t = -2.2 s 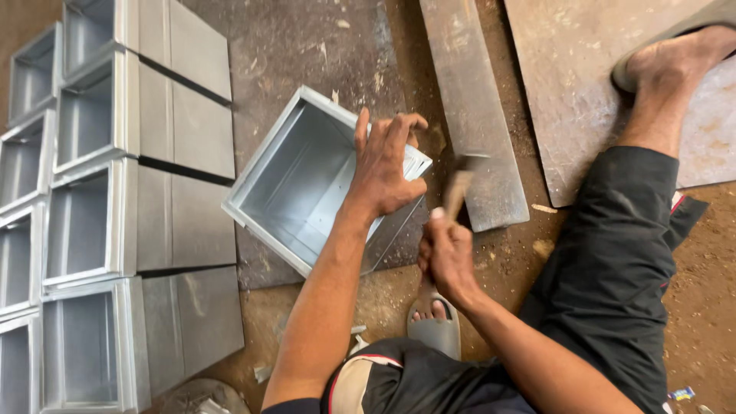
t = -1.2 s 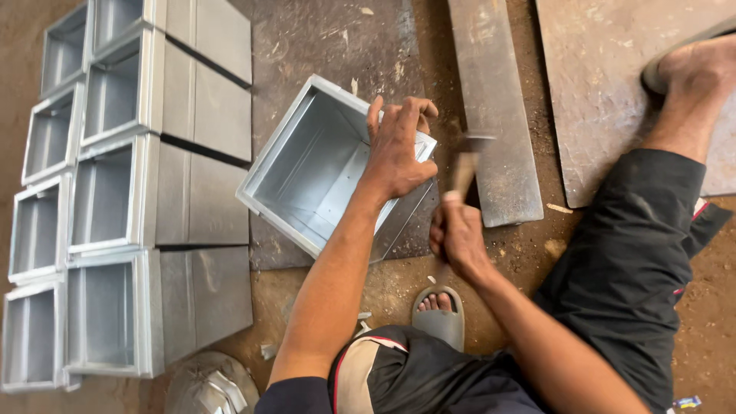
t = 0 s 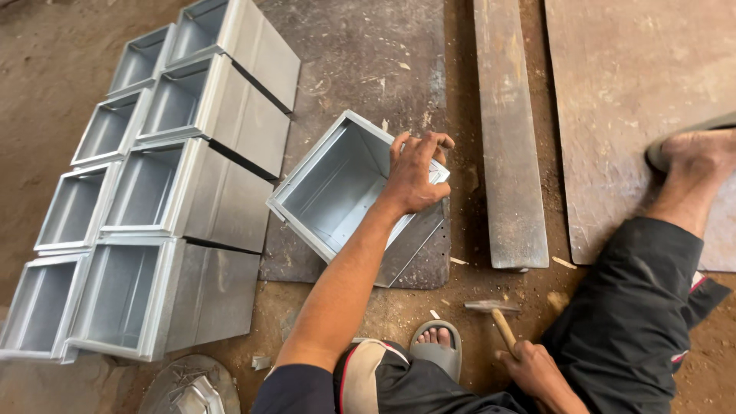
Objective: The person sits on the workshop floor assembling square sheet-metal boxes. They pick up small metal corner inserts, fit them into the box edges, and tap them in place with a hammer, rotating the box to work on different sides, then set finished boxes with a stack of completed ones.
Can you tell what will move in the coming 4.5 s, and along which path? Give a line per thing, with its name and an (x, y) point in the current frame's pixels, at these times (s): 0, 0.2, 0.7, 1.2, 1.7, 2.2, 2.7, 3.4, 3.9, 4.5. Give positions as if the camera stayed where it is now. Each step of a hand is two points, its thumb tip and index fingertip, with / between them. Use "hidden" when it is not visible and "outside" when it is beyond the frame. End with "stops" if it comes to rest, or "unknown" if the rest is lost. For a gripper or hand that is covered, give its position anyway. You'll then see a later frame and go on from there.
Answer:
square sheet-metal box: (358, 195) (358, 204) (404, 229) (453, 228) (469, 145) (480, 151) (473, 157) (468, 164) (466, 161) (463, 170)
wooden-handled hammer: (506, 334) (509, 338) (526, 362) (526, 362) (526, 362) (526, 362) (564, 308) (565, 258) (570, 256) (576, 260)
left hand: (440, 186)/(449, 144) (419, 158)/(415, 123) (366, 181)/(354, 153) (468, 190)/(479, 160) (547, 180)/(575, 137) (627, 147)/(604, 145) (627, 154)/(602, 146) (624, 149)/(599, 146) (627, 146)/(601, 140) (618, 155)/(597, 149)
right hand: (494, 353)/(517, 361) (510, 353)/(531, 354) (496, 218)/(521, 229) (556, 267)/(565, 273) (562, 222)/(558, 212) (564, 276)/(571, 269) (553, 321)/(574, 337) (561, 261)/(569, 284) stops

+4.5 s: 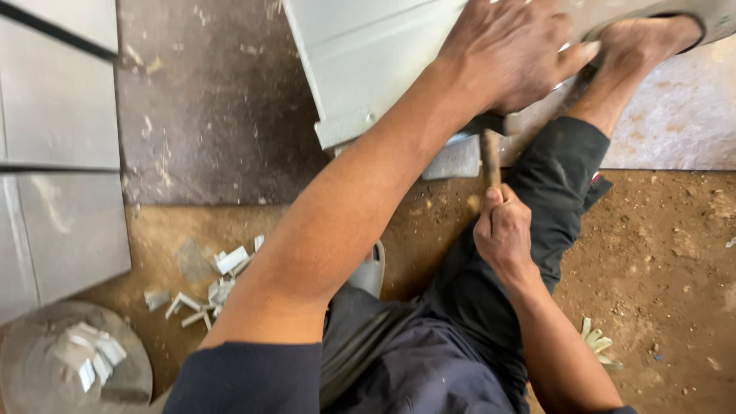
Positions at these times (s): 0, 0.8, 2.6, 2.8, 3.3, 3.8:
square sheet-metal box: (379, 55) (380, 57) (379, 63) (379, 62) (414, 24) (445, 27)
wooden-handled hammer: (492, 167) (495, 170) (477, 172) (463, 214) (428, 263) (428, 263)
left hand: (584, 47)/(554, 34) (580, 53)/(552, 42) (604, 44)/(575, 27) (587, 50)/(551, 45) (593, 68)/(580, 31) (389, 234)/(379, 208)
right hand: (488, 183)/(489, 199) (493, 188)/(492, 208) (482, 197)/(487, 215) (473, 236)/(463, 266) (515, 142)/(535, 137) (542, 112)/(542, 96)

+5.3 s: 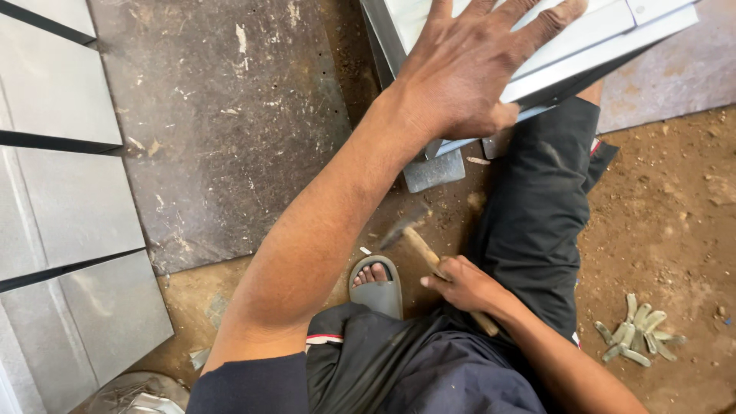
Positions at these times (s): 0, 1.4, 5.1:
wooden-handled hammer: (435, 262) (423, 231) (479, 181)
left hand: (493, 103)/(578, 2) (481, 97)/outside (547, 58)/(552, 23)
right hand: (420, 277)/(443, 280) (408, 241)/(430, 267) (475, 201)/(482, 217)

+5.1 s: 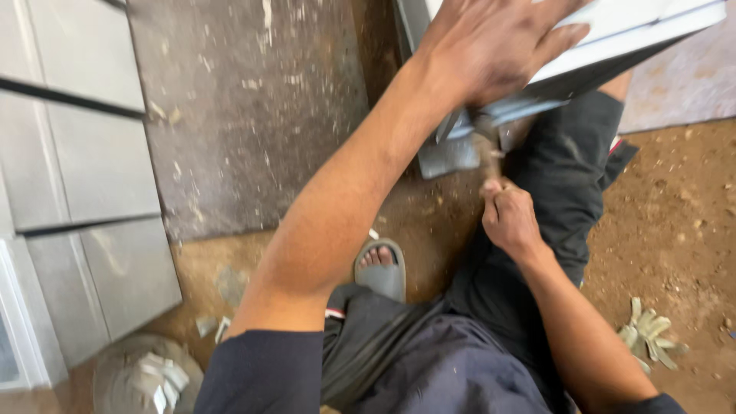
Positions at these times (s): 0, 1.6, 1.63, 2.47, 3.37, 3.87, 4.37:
square sheet-metal box: (552, 46) (215, 128) (207, 131) (306, 180) (221, 137) stops
wooden-handled hammer: (491, 167) (460, 254) (463, 261) (463, 252) stops
small brass-colored metal strip: hidden hidden hidden (658, 345) (456, 263) (440, 241) (421, 226)
left hand: (570, 37)/(579, 3) (234, 229)/(190, 213) (239, 227)/(196, 217) (312, 270)/(318, 239) (443, 273)/(425, 288) (433, 250)/(429, 272) (423, 232)/(414, 255)
right hand: (485, 183)/(491, 201) (458, 263)/(478, 264) (464, 264)/(483, 263) (652, 342)/(657, 346) (464, 263)/(464, 268) (452, 240)/(453, 261) (426, 226)/(424, 228)

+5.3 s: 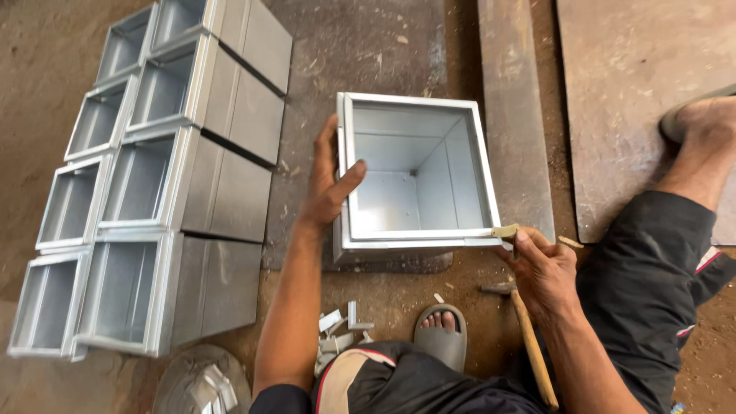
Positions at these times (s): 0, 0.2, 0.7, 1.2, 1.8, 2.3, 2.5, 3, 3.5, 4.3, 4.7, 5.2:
square sheet-metal box: (412, 178) (435, 171) (396, 223) (408, 217) (412, 214) (411, 216) stops
wooden-handled hammer: (528, 336) (528, 336) (528, 336) (528, 336) (528, 336) (528, 336) (528, 336) (528, 336) (541, 343) (526, 218) stops
small brass-colored metal strip: (505, 231) (527, 213) (487, 267) (535, 240) (522, 188) (518, 189) (517, 188) (526, 184) (532, 194) stops
left hand: (364, 169)/(334, 117) (409, 135)/(382, 72) (436, 199)/(441, 149) (492, 196)/(506, 140) (503, 193)/(515, 128) (499, 201)/(508, 136) (499, 200)/(510, 136) (508, 199)/(520, 136) (497, 175)/(508, 142) stops
right hand: (521, 234)/(510, 237) (542, 218)/(532, 219) (500, 270)/(495, 273) (541, 250)/(540, 250) (521, 195)/(522, 197) (516, 194)/(517, 192) (514, 194)/(515, 191) (524, 196)/(536, 196) (522, 344)/(535, 351) (541, 243)/(549, 253) (539, 242)/(549, 246) (540, 243)/(552, 247)

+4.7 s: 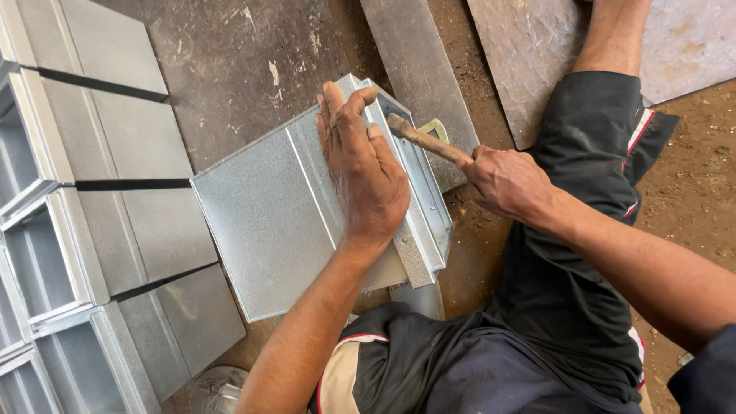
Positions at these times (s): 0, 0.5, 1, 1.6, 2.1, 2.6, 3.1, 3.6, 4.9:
square sheet-metal box: (316, 201) (320, 201) (325, 196) (324, 194) (323, 195) (328, 194) (326, 190) stops
left hand: (372, 133)/(367, 93) (375, 128)/(370, 89) (376, 125)/(370, 82) (379, 121)/(371, 79) (381, 121)/(368, 76) stops

